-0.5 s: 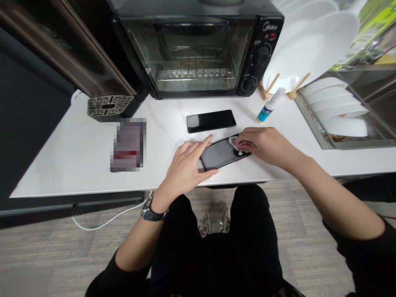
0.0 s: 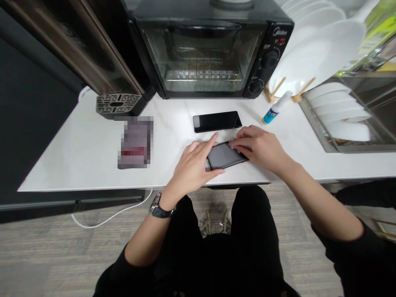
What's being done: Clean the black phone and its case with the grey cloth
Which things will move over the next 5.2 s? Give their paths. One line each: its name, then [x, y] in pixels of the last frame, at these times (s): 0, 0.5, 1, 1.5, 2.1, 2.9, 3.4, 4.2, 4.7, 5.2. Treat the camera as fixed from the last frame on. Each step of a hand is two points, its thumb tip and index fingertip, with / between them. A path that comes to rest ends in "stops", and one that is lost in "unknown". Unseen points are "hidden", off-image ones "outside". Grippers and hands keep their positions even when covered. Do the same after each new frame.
black translucent phone case: [228, 154] [236, 152] [228, 153] [230, 150] [230, 152] [233, 145] [233, 145] [231, 152] stops
grey cleaning cloth: [234, 144] [214, 150] [230, 145] [246, 145] [240, 142] [215, 152] [215, 155] [250, 139] [253, 138] [250, 136]
right hand: [235, 149]/[227, 148] [215, 151]/[210, 150] [225, 145]/[224, 145] [244, 145]/[241, 145] [232, 142]/[236, 143] [213, 150]/[213, 150] [217, 161]/[215, 162] [245, 143]/[244, 143] [244, 140]/[246, 141] [244, 138]/[245, 139]

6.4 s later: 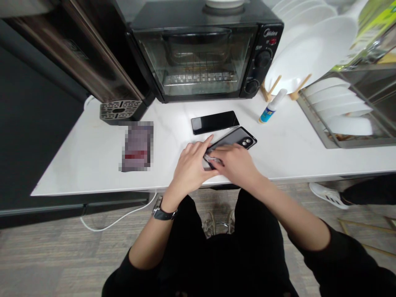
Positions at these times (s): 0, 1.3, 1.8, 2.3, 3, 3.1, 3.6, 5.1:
grey cleaning cloth: [212, 159] [239, 142] [212, 157] [226, 150] [212, 163] [215, 162] [230, 146] [217, 156]
right hand: [216, 156]/[216, 156] [233, 158]/[236, 137] [216, 171]/[214, 153] [225, 167]/[226, 146] [224, 189]/[221, 159] [226, 182]/[223, 156] [236, 160]/[237, 145] [230, 180]/[228, 158]

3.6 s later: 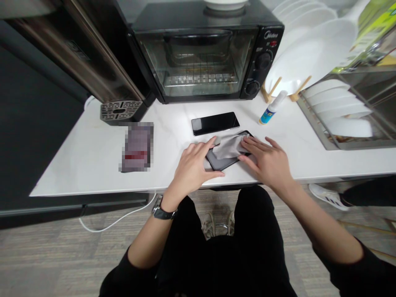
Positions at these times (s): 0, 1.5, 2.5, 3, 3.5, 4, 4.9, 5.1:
black translucent phone case: [231, 153] [234, 147] [235, 147] [235, 147] [237, 145] [229, 154] [226, 153] [238, 143]
grey cleaning cloth: [230, 147] [217, 157] [217, 154] [218, 155] [221, 151] [232, 140] [234, 139] [217, 153]
right hand: [236, 161]/[237, 146] [230, 181]/[228, 159] [217, 177]/[214, 158] [224, 173]/[221, 155] [220, 179]/[220, 154] [220, 169]/[224, 148] [222, 173]/[222, 150] [210, 185]/[208, 157]

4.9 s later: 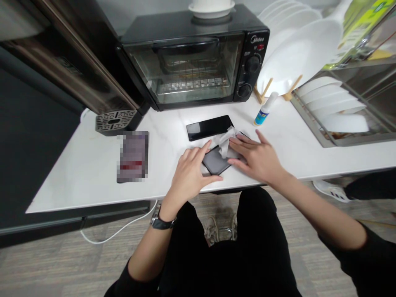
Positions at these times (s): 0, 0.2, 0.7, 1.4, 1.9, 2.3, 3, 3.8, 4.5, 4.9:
black translucent phone case: [223, 158] [234, 147] [232, 153] [225, 157] [226, 161] [216, 143] [236, 149] [227, 150] [231, 144] [229, 146]
grey cleaning cloth: [230, 143] [213, 158] [215, 161] [232, 139] [225, 147] [273, 140] [209, 166] [215, 156] [202, 166] [197, 172]
left hand: [221, 177]/[211, 142] [222, 175]/[211, 141] [220, 176]/[212, 141] [222, 177]/[213, 142] [222, 179]/[211, 142] [201, 161]/[194, 136] [203, 170]/[210, 169] [209, 165]/[210, 167] [208, 166]/[207, 175] [209, 166]/[206, 175]
right hand: [219, 178]/[218, 155] [208, 192]/[205, 163] [228, 195]/[223, 163] [220, 176]/[220, 156] [224, 167]/[220, 160] [289, 136]/[280, 150] [215, 174]/[211, 152] [205, 182]/[214, 148] [201, 188]/[205, 154] [192, 193]/[197, 158]

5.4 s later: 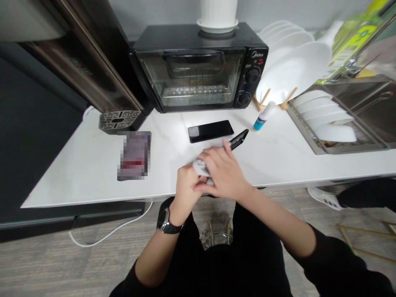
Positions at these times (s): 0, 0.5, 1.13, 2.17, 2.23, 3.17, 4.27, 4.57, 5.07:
grey cleaning cloth: [201, 167] [212, 159] [197, 169] [196, 170] [201, 168] [201, 170] [219, 153] [201, 172] [206, 164]
right hand: [195, 187]/[201, 156] [201, 177]/[211, 151] [187, 196]/[196, 161] [188, 198]/[197, 160] [194, 192]/[201, 157] [194, 194]/[203, 157] [208, 173]/[215, 145] [197, 188]/[203, 155] [202, 181]/[203, 153]

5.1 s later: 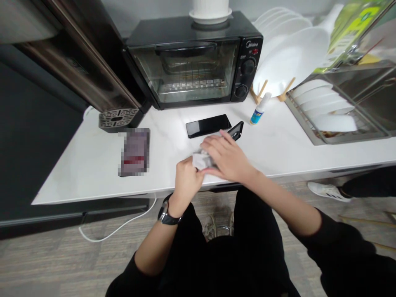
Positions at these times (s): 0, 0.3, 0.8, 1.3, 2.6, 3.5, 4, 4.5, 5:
black translucent phone case: [227, 139] [207, 142] [218, 144] [217, 143] [216, 143] [208, 148] [205, 151] [214, 142] [213, 142]
grey cleaning cloth: [203, 159] [225, 143] [228, 126] [229, 129] [220, 121] [192, 156] [203, 136] [218, 117] [218, 118]
left hand: [208, 161]/[203, 170] [207, 147]/[204, 144] [212, 151]/[215, 145] [212, 149]/[214, 147] [210, 148]/[212, 153] [207, 154]/[209, 162] [207, 151]/[208, 160] [212, 149]/[212, 153] [212, 149]/[212, 154]
right hand: [199, 175]/[200, 149] [228, 142]/[224, 146] [241, 128]/[222, 120] [231, 132]/[218, 128] [225, 117]/[214, 130] [196, 151]/[191, 143] [206, 133]/[200, 135] [226, 118]/[214, 127] [225, 115]/[210, 125]

